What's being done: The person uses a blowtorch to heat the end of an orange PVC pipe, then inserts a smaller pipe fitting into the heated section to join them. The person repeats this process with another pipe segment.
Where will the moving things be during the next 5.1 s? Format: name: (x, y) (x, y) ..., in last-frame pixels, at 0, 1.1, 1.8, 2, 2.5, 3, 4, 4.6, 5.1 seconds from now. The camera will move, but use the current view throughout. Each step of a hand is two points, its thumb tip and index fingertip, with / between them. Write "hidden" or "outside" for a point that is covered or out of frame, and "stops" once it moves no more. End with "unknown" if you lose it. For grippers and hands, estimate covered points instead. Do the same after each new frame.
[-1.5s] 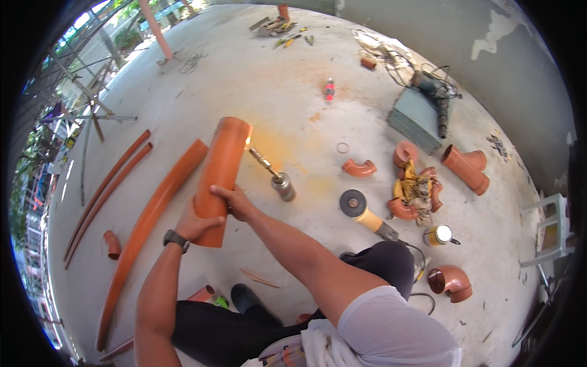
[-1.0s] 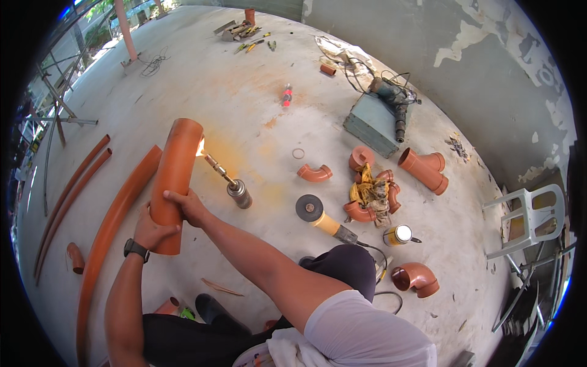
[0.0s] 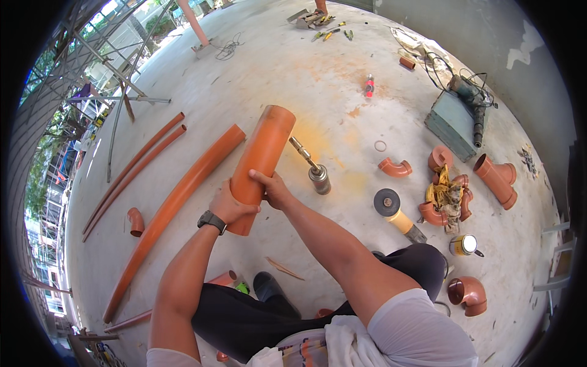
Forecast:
left hand: (258, 209)/(229, 178) (255, 203)/(245, 178) (253, 204)/(242, 184) (258, 203)/(239, 180) (248, 207)/(239, 185) (260, 209)/(230, 179) (247, 206)/(243, 189) (246, 218)/(232, 190) (254, 206)/(246, 186)

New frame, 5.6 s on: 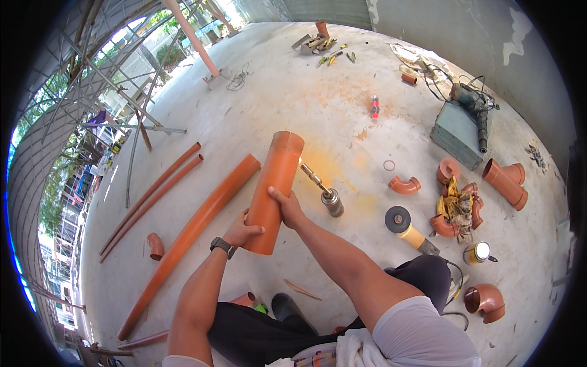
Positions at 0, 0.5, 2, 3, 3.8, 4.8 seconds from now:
left hand: (263, 228)/(250, 208) (274, 237)/(244, 206) (269, 230)/(265, 215) (268, 224)/(262, 213) (274, 234)/(253, 213) (277, 229)/(248, 203)

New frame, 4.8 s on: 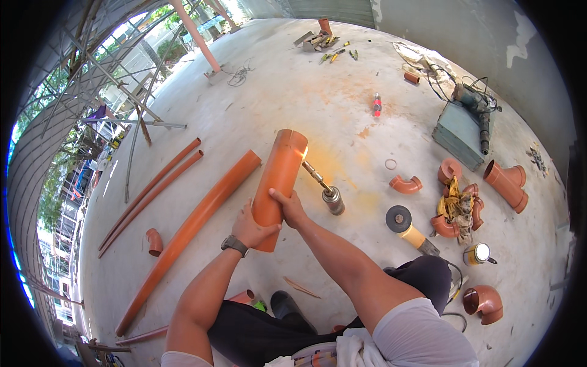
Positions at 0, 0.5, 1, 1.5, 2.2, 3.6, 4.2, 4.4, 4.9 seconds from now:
left hand: (278, 227)/(248, 200) (271, 226)/(264, 209) (272, 227)/(258, 208) (276, 230)/(247, 202) (275, 231)/(246, 204) (276, 223)/(254, 202) (268, 223)/(257, 207) (275, 228)/(249, 203) (266, 224)/(259, 212)

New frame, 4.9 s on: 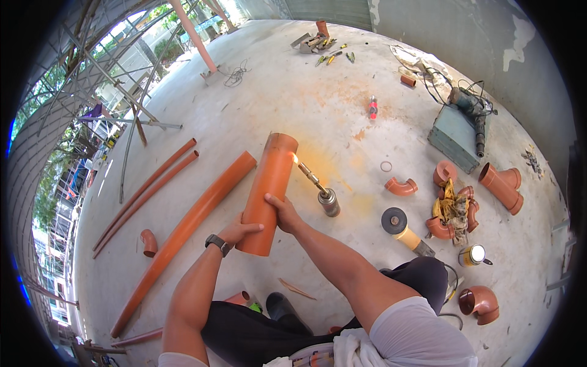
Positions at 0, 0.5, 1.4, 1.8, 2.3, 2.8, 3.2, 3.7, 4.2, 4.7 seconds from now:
left hand: (263, 225)/(256, 213) (272, 224)/(247, 204) (266, 219)/(253, 208) (266, 229)/(243, 205) (258, 230)/(255, 217) (264, 235)/(243, 212) (259, 227)/(254, 215) (264, 229)/(249, 207) (267, 231)/(244, 202) (266, 228)/(243, 202)
right hand: (268, 192)/(262, 192) (270, 189)/(266, 189) (269, 192)/(265, 190) (259, 200)/(259, 199) (263, 197)/(262, 196) (264, 193)/(265, 194) (263, 196)/(262, 195) (265, 194)/(264, 191) stops

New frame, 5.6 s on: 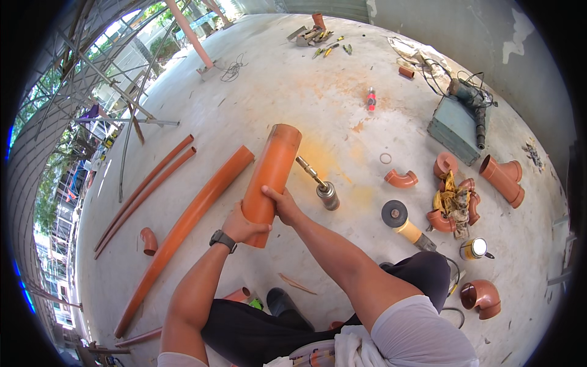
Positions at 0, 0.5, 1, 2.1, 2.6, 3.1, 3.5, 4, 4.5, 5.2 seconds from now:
left hand: (269, 228)/(243, 202) (268, 222)/(253, 205) (263, 220)/(261, 209) (272, 220)/(245, 200) (262, 217)/(260, 208) (272, 225)/(237, 197) (261, 218)/(248, 202) (268, 225)/(238, 197) (267, 220)/(244, 200) (269, 219)/(246, 199)

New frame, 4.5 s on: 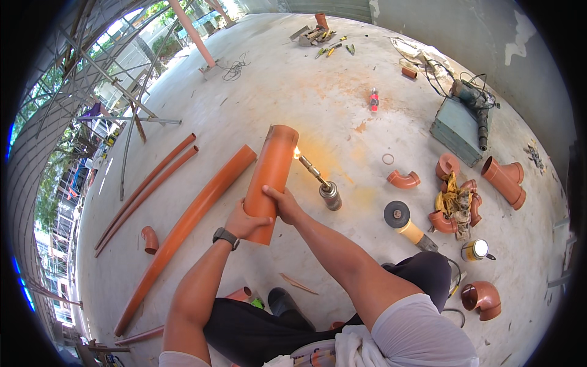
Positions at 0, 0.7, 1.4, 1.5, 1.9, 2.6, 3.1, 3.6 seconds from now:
short wide orange PVC pipe: (270, 182) (271, 179) (272, 181) (272, 183) (271, 182) (242, 188) (235, 174) (239, 175)
left hand: (268, 220)/(246, 200) (271, 219)/(248, 199) (275, 218)/(248, 197) (275, 222)/(243, 197) (271, 215)/(253, 198) (255, 198)/(237, 192) (252, 185)/(233, 180) (255, 187)/(232, 181)
right hand: (264, 186)/(262, 186) (268, 183)/(263, 183) (269, 183)/(264, 182) (267, 184)/(263, 185) (269, 185)/(264, 183) (282, 181)/(291, 182) (327, 190)/(339, 184) (328, 192)/(342, 183)

